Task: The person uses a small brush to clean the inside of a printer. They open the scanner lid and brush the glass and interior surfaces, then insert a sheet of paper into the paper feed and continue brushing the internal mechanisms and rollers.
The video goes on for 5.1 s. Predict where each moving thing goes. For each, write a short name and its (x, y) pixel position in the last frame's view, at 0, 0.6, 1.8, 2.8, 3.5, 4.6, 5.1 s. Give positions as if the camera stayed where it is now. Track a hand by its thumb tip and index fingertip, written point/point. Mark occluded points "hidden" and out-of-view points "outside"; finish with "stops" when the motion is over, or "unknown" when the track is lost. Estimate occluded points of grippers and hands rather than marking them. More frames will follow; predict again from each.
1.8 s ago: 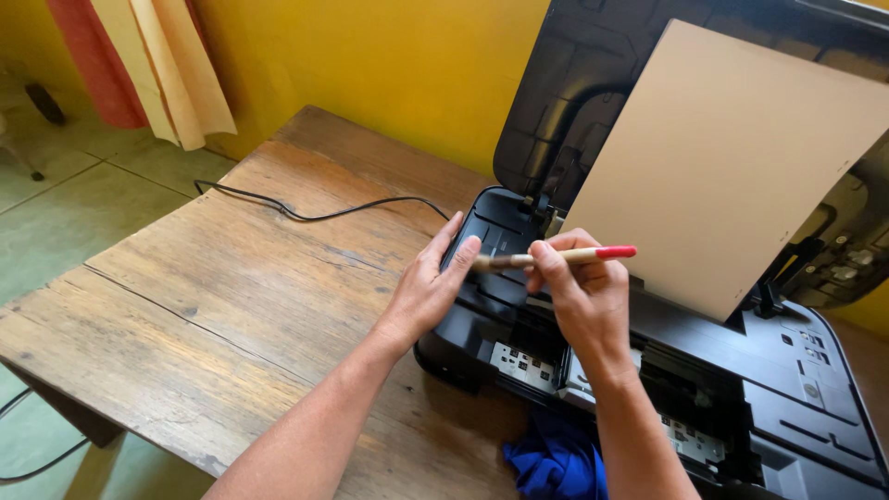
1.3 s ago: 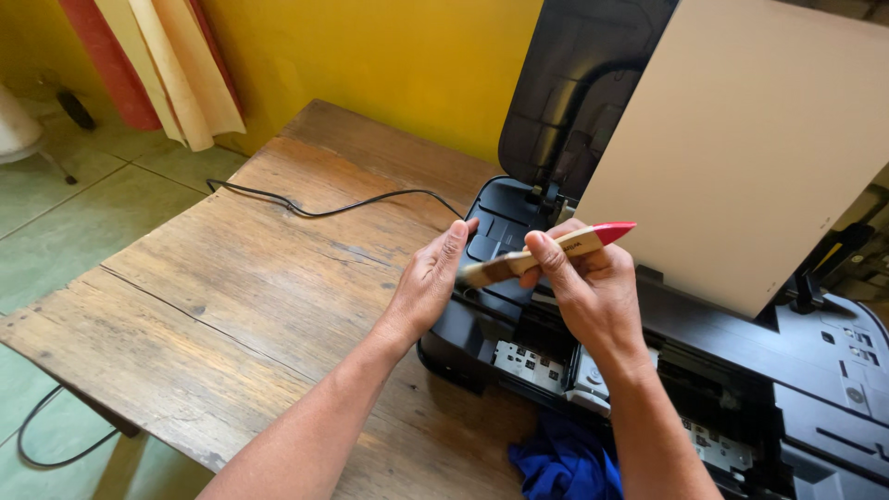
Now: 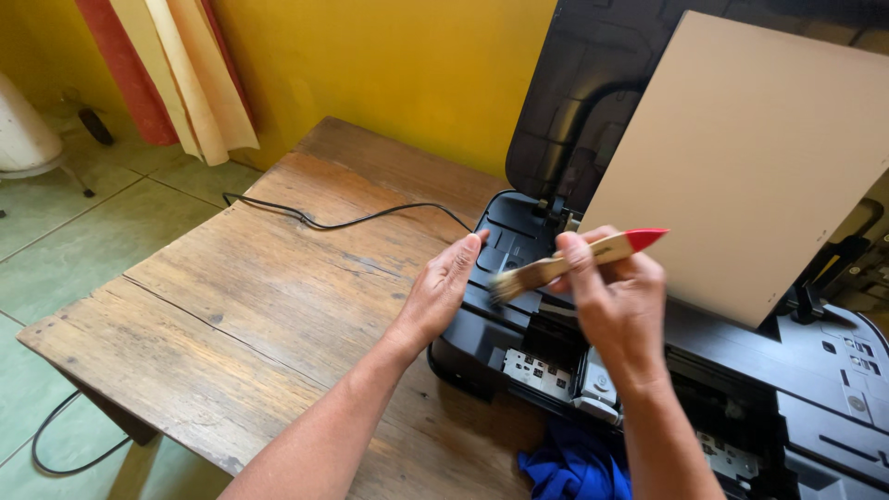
wooden paintbrush with red tip: (578, 258) (537, 274) (567, 275) (565, 256) (535, 254) (669, 267) (699, 280)
left hand: (472, 239)/(487, 232) (446, 225)/(463, 216) (490, 252)/(481, 225) (493, 257)/(481, 228) (499, 268)/(477, 227) (541, 316)/(530, 274) (561, 348)/(540, 278)
right hand: (563, 237)/(555, 249) (523, 252)/(516, 263) (555, 253)/(554, 273) (558, 242)/(552, 241) (523, 257)/(525, 233) (665, 247)/(655, 260) (687, 264)/(673, 265)

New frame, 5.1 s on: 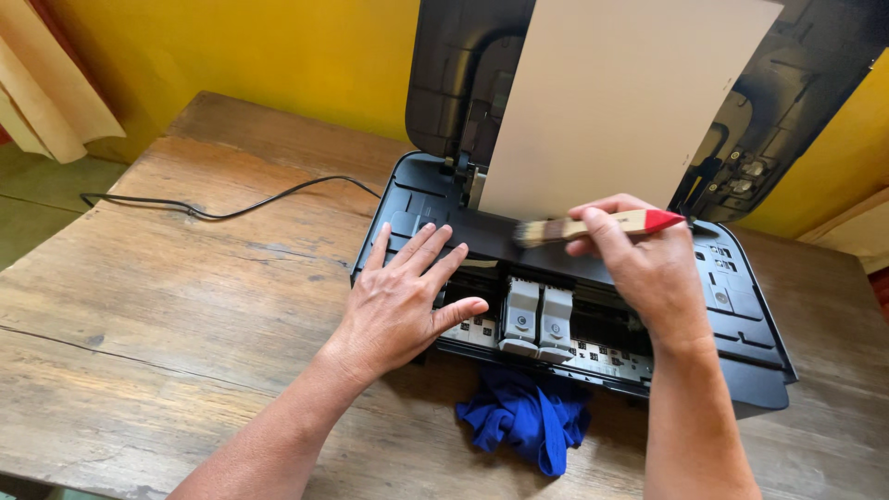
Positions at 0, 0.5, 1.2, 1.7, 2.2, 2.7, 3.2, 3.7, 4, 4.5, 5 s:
wooden paintbrush with red tip: (599, 226) (559, 221) (593, 220) (611, 218) (648, 219) (679, 236) (647, 231) (543, 240) (587, 265) (589, 296) (545, 288)
left hand: (485, 309)/(459, 245) (487, 321)/(468, 252) (490, 341)/(488, 270) (490, 338)/(487, 275) (489, 340)/(486, 277) (488, 339)/(487, 278) (482, 315)/(468, 229) (479, 317)/(466, 228) (489, 323)/(480, 256) (511, 348)/(493, 274) (508, 351)/(489, 267)
right hand: (587, 214)/(576, 216) (558, 203)/(551, 209) (572, 211)/(572, 211) (603, 213)/(605, 217) (633, 215)/(638, 216) (676, 219)/(683, 226) (627, 221)/(632, 227) (526, 231)/(528, 234) (561, 260)/(564, 264) (563, 288)/(564, 297) (517, 287)/(522, 287)

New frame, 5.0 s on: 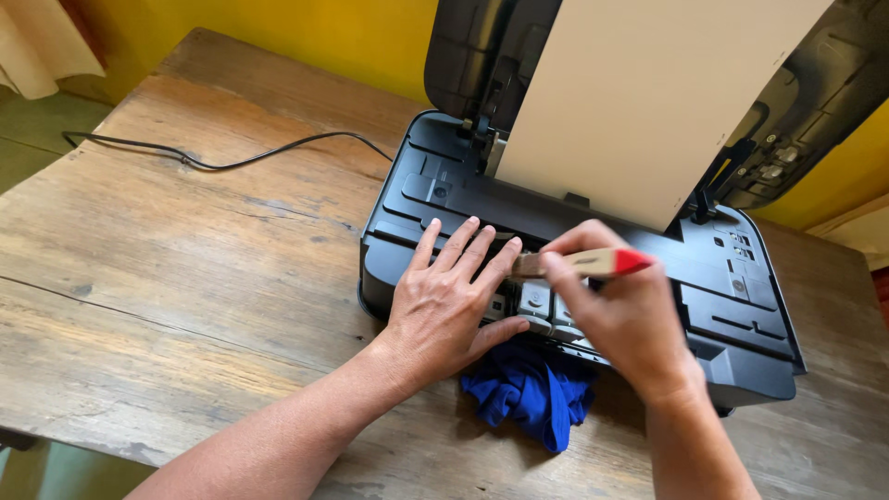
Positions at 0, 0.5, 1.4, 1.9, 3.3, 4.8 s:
wooden paintbrush with red tip: (575, 264) (554, 288) (671, 321) (667, 311) (807, 223) (808, 218)
left hand: (527, 326)/(513, 238) (523, 329)/(508, 246) (526, 327)/(516, 261) (524, 326)/(517, 262) (635, 391)/(644, 246) (614, 384)/(649, 246)
right hand: (546, 261)/(550, 261) (533, 286)/(538, 287) (649, 302)/(645, 310) (643, 302)/(638, 311) (789, 203)/(789, 216) (796, 197)/(799, 210)

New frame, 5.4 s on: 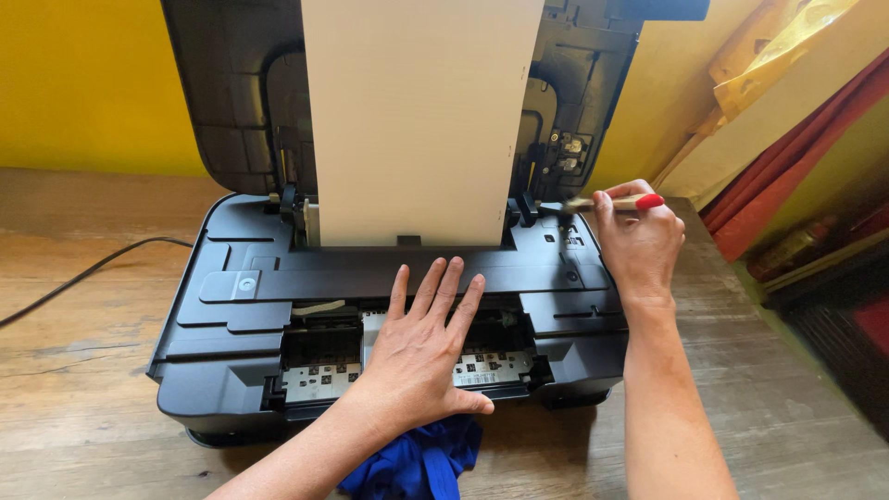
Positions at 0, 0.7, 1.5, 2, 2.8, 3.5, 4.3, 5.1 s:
wooden paintbrush with red tip: (608, 204) (631, 207) (609, 210) (604, 208) (630, 223) (694, 302) (678, 314) (631, 318)
left hand: (488, 418)/(479, 274) (488, 417)/(479, 272) (489, 418)/(480, 273) (488, 416)/(479, 273) (489, 418)/(481, 274) (455, 419)/(452, 313) (521, 495)/(542, 418) (520, 492)/(541, 421)
right hand: (591, 192)/(602, 195) (619, 197)/(631, 205) (599, 199)/(614, 205) (587, 200)/(601, 210) (617, 212)/(631, 220) (686, 279)/(684, 295) (658, 294)/(655, 315) (622, 293)/(620, 312)

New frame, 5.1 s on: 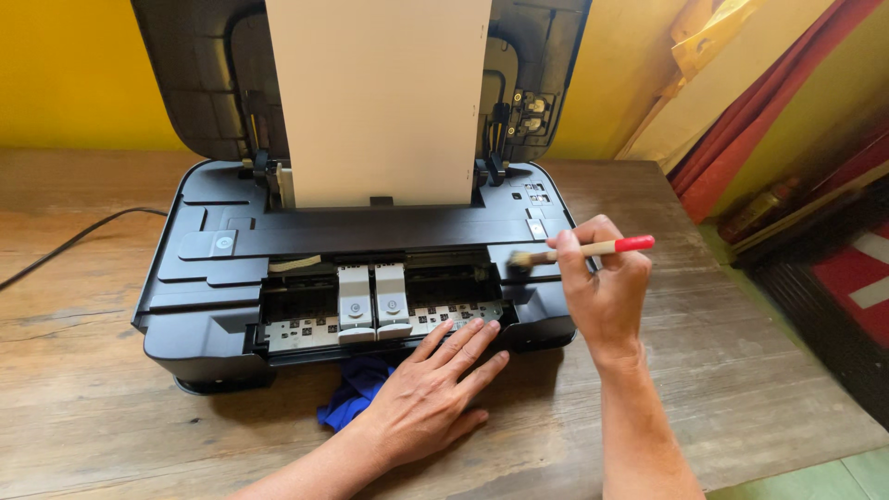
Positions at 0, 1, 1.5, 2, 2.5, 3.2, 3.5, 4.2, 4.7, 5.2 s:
wooden paintbrush with red tip: (581, 251) (605, 253) (583, 257) (606, 260) (573, 262) (436, 238) (358, 224) (282, 180) (254, 152) (229, 148)
left hand: (485, 418)/(503, 353) (483, 419)/(506, 358) (483, 418)/(505, 355) (482, 418)/(505, 359) (463, 418)/(498, 365) (234, 279)/(190, 228) stops
right hand: (572, 228)/(571, 247) (589, 231)/(586, 251) (574, 237)/(571, 256) (588, 250)/(587, 269) (554, 250)/(554, 269) (414, 226)/(424, 235) (332, 220)/(341, 231) (261, 177)/(279, 181) (232, 144)/(253, 148) (200, 149)/(221, 148)

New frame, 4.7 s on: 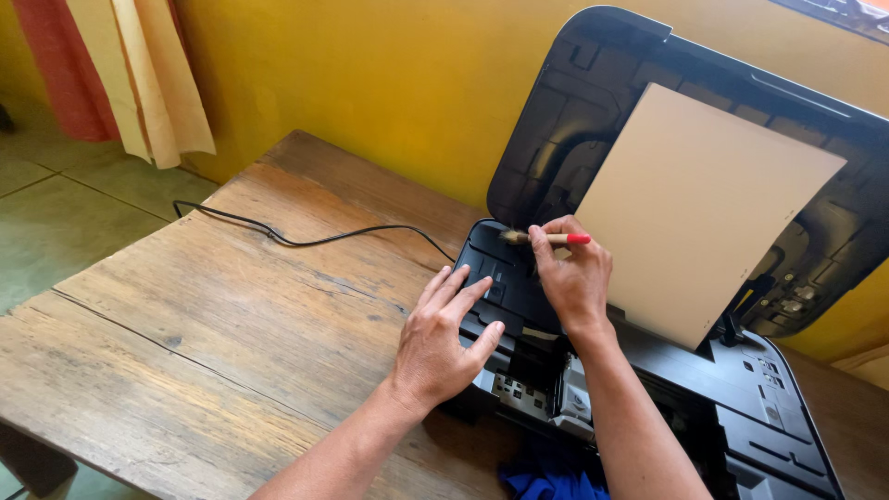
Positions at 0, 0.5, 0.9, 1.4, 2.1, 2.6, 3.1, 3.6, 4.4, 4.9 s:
wooden paintbrush with red tip: (546, 237) (530, 227) (524, 238) (545, 270) (531, 270) (548, 278) (536, 283) (538, 293) (527, 307) (522, 312)
left hand: (496, 327)/(484, 279) (496, 326)/(482, 277) (495, 325)/(462, 253) (494, 321)/(457, 246) (478, 288)/(447, 238) (475, 286)/(449, 243) (472, 285)/(452, 245) (468, 283)/(453, 246) (465, 282)/(458, 249) (461, 281)/(463, 255)
right hand: (536, 226)/(545, 234) (512, 220)/(522, 224) (505, 231)/(516, 237) (526, 256)/(531, 263) (513, 259)/(515, 267) (538, 264)/(540, 279) (513, 276)/(515, 285) (515, 288)/(525, 297) (504, 304)/(513, 309) (494, 314)/(501, 321)

